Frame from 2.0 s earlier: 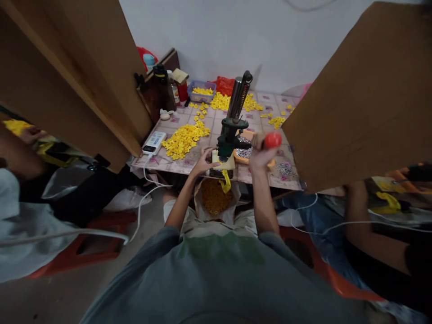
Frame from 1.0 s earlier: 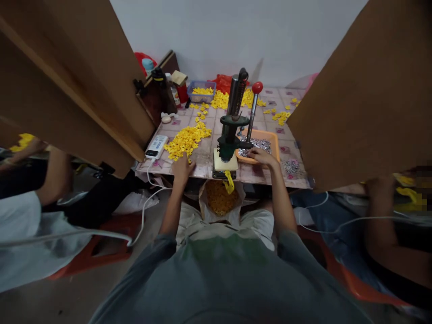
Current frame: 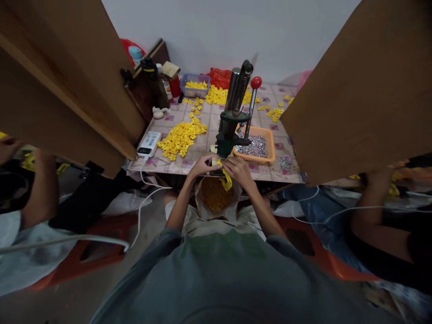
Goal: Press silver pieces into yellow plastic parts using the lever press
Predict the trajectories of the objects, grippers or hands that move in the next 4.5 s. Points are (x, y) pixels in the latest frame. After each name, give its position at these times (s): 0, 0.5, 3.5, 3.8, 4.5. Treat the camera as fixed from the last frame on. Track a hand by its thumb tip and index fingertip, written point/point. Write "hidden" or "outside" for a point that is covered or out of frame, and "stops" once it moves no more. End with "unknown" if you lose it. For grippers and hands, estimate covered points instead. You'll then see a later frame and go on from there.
yellow plastic part: hidden hidden hidden (208, 149) (216, 157)
left hand: (221, 166)/(220, 159) (222, 164)/(219, 157) (189, 156)/(186, 150) (210, 151)/(206, 146) (219, 155)/(216, 150)

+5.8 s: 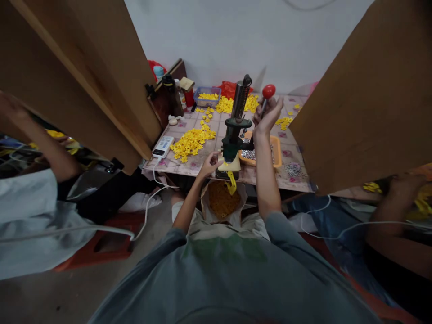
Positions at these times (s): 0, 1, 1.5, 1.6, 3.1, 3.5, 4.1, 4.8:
press lever with red knob: (269, 91) (260, 93) (260, 93) (260, 93) (261, 91) (271, 156) (261, 93) (261, 93)
yellow plastic part: hidden hidden (200, 157) (203, 154) (227, 164) hidden hidden hidden
left hand: (222, 159)/(220, 155) (218, 167)/(217, 169) (201, 158)/(198, 153) (205, 157)/(202, 153) (228, 167)/(224, 161) (218, 160)/(213, 152) (211, 152)/(207, 155) (226, 161)/(223, 157)
right hand: (283, 103)/(257, 108) (252, 158)/(253, 163) (254, 153)/(253, 159) (253, 153)/(253, 159) (274, 94)/(249, 102) (278, 141)/(256, 151) (252, 158)/(254, 163) (233, 165)/(230, 166)

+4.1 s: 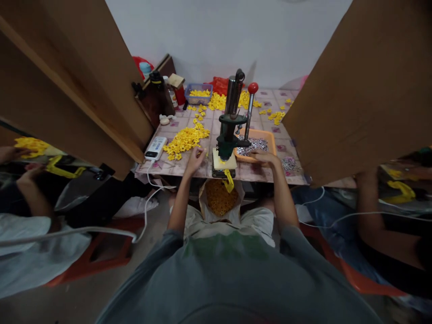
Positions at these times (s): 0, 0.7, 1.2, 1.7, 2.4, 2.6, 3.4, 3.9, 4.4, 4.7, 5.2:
press lever with red knob: (253, 88) (253, 88) (253, 88) (252, 88) (253, 88) (253, 88) (253, 88) (253, 88) (253, 88) (253, 88) (270, 128)
yellow plastic part: hidden (203, 154) (203, 154) (203, 154) (203, 155) (208, 148) (216, 155) (220, 160) (221, 163) (221, 162) hidden
left hand: (205, 150)/(202, 153) (221, 159)/(218, 155) (223, 168)/(221, 164) (223, 163)/(218, 154) (207, 154)/(202, 152) (204, 144)/(207, 146) (219, 156)/(218, 153) (222, 164)/(221, 159) (224, 168)/(222, 164) (223, 163)/(220, 156) (202, 155)/(200, 151)
right hand: (247, 155)/(249, 159) (229, 162)/(226, 164) (226, 169)/(221, 166) (273, 94)/(247, 93) (246, 151)/(247, 155) (244, 155)/(245, 157) (242, 151)/(240, 153) (227, 165)/(229, 155) (231, 169)/(223, 161) (269, 93)/(256, 92) (268, 132)/(247, 129)

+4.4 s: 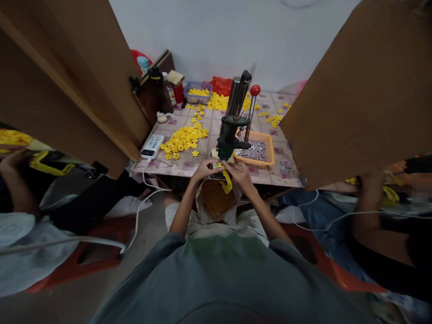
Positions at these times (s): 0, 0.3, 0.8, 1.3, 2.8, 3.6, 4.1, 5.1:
press lever with red knob: (255, 90) (255, 90) (270, 132) (255, 90) stops
yellow plastic part: (195, 154) (195, 154) hidden hidden (220, 165) (220, 164) (222, 162) hidden
left hand: (222, 169)/(220, 165) (222, 165)/(219, 157) (200, 155)/(198, 152) unknown
right hand: (230, 170)/(221, 162) (271, 97)/(257, 95) (269, 136)/(248, 132) (239, 153)/(239, 154) (224, 168)/(224, 169) (231, 168)/(225, 165) (268, 87)/(249, 102) (247, 155)/(247, 158)

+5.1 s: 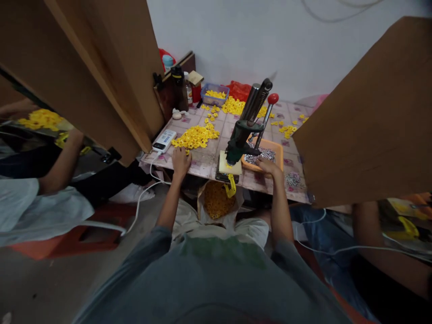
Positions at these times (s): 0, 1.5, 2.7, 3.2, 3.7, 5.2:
press lever with red knob: (273, 98) (273, 98) (273, 98) (273, 98) (273, 98) (288, 106)
left hand: (189, 153)/(186, 150) (229, 172)/(227, 165) (185, 153)/(183, 152) (224, 157)/(221, 151) (227, 163)/(224, 157) (217, 157)/(214, 151)
right hand: (255, 162)/(254, 165) (230, 174)/(226, 168) (265, 144)/(260, 150) (253, 158)/(252, 162) (249, 160)/(246, 160) (289, 122)/(262, 127)

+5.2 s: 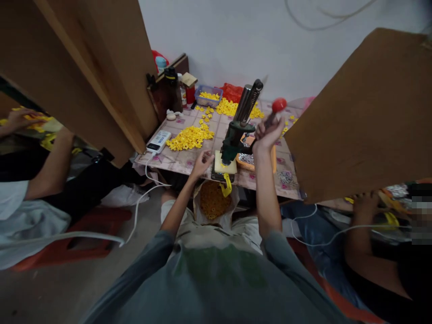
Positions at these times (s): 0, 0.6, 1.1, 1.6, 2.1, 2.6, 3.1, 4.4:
press lever with red knob: (279, 105) (264, 100) (264, 100) (264, 100) (264, 100) (264, 100) hidden (265, 100)
yellow plastic part: hidden hidden (200, 149) (210, 153) (219, 161) (222, 166) (223, 165) hidden
left hand: (212, 156)/(210, 151) (184, 149)/(178, 145) (204, 149)/(202, 150) (210, 148)/(209, 148) (222, 164)/(221, 158) (224, 171)/(222, 166) (224, 166)/(220, 157) (223, 164)/(219, 158)
right hand: (280, 121)/(255, 126) (249, 155)/(250, 159) (246, 159)/(248, 163) (250, 154)/(249, 159) (227, 169)/(225, 170) (226, 171)/(221, 169) unknown

